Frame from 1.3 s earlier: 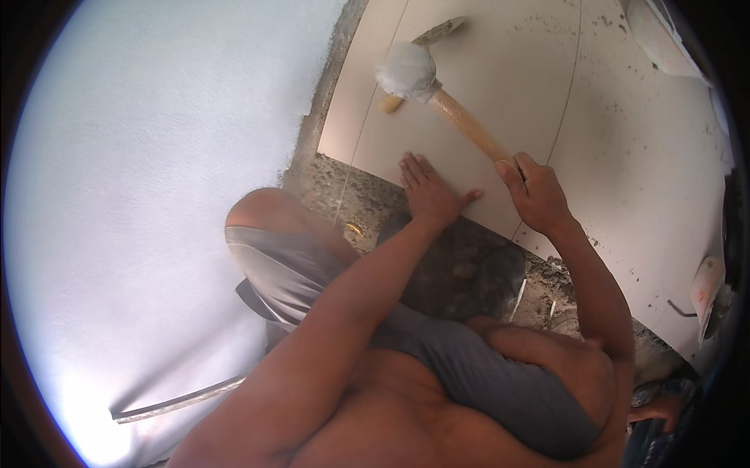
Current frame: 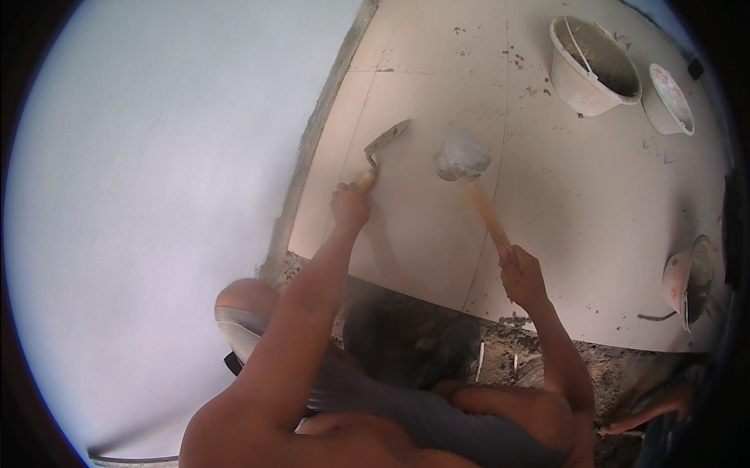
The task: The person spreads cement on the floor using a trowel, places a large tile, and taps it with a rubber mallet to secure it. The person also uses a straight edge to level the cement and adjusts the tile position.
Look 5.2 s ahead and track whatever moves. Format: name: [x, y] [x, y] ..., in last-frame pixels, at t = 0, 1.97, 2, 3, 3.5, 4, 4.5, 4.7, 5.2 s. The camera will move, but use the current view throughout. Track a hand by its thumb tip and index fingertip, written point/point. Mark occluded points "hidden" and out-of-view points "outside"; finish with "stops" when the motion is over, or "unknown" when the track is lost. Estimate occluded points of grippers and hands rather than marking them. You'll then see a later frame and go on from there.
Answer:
rubber mallet with wooden handle: [477, 193] [393, 151] [396, 168] [371, 207] [403, 188] [402, 168] [417, 168] [378, 138] [368, 185]
trowel with wooden handle: [374, 158] [556, 227] stops
left hand: [366, 200]/[357, 193] [421, 246]/[367, 208] [422, 245]/[368, 208] unknown
right hand: [501, 247]/[505, 267] [424, 194]/[441, 201] [427, 198]/[444, 203] [412, 237]/[434, 240] [436, 215]/[451, 221] [432, 199]/[438, 228] [442, 193]/[448, 221] [428, 174]/[440, 210] [408, 204]/[427, 234]

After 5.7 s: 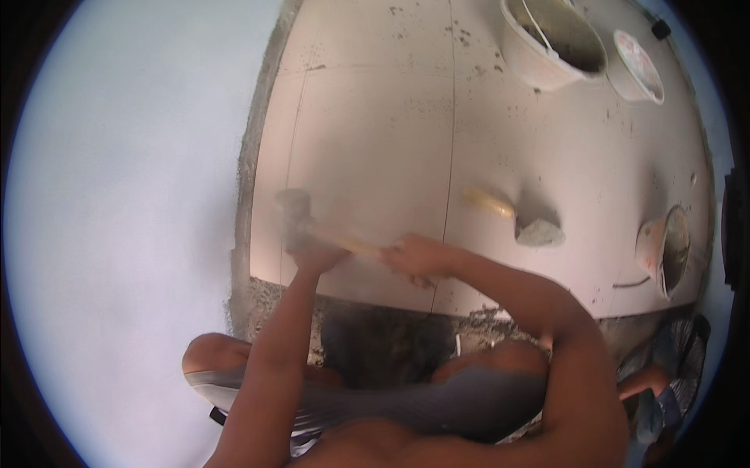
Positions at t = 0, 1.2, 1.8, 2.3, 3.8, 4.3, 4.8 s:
rubber mallet with wooden handle: [326, 235] [312, 251] [353, 176] [383, 142] [576, 160] [567, 155] [567, 155]
left hand: [358, 249]/[300, 225] [349, 274]/[317, 243] [377, 230]/[320, 193] [382, 228]/[325, 193] [335, 132]/[300, 159] [330, 136]/[294, 163] [326, 145]/[293, 165]
right hand: [377, 248]/[397, 270] [373, 265]/[391, 265] [393, 200]/[408, 198] [380, 165]/[396, 170] [556, 177]/[561, 188] unknown

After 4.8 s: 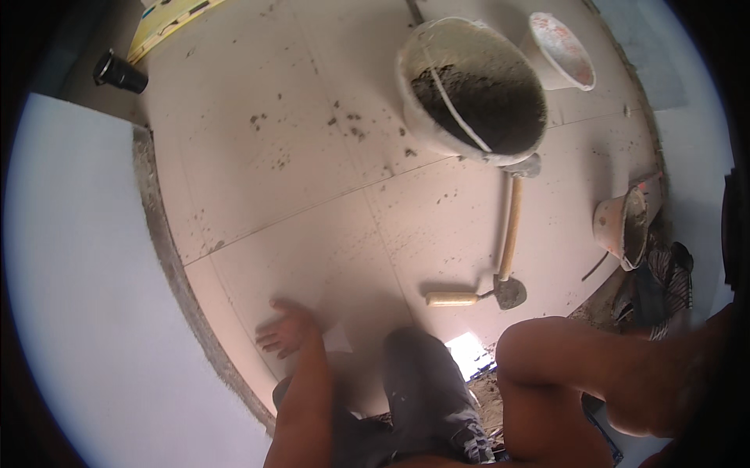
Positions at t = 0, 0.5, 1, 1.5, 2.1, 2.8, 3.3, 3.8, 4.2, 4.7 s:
small white bucket with red stains: [558, 54] [558, 54] [551, 51] [583, 140] [586, 243] [573, 235] stops
small thin blade tool: hidden hidden hidden hidden hidden hidden [473, 204] [363, 190] [360, 178] [336, 190]
left hand: [272, 304]/[256, 335] [269, 307]/[255, 338] [265, 307]/[251, 340] [268, 302]/[254, 335] [281, 290]/[256, 313] [281, 300]/[263, 335] [278, 301]/[261, 337] unknown

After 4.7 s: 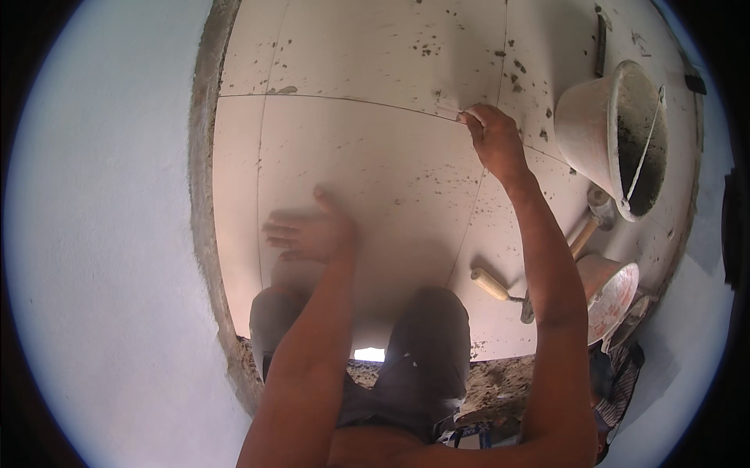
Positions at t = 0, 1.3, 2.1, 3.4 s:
rubber mallet with wooden handle: [587, 232] [587, 232] [587, 232] [585, 209]
small thin blade tool: [463, 116] [241, 86] [511, 235] hidden
right hand: [465, 118]/[466, 114] [255, 88]/[257, 91] [504, 235]/[506, 232] [558, 228]/[563, 230]

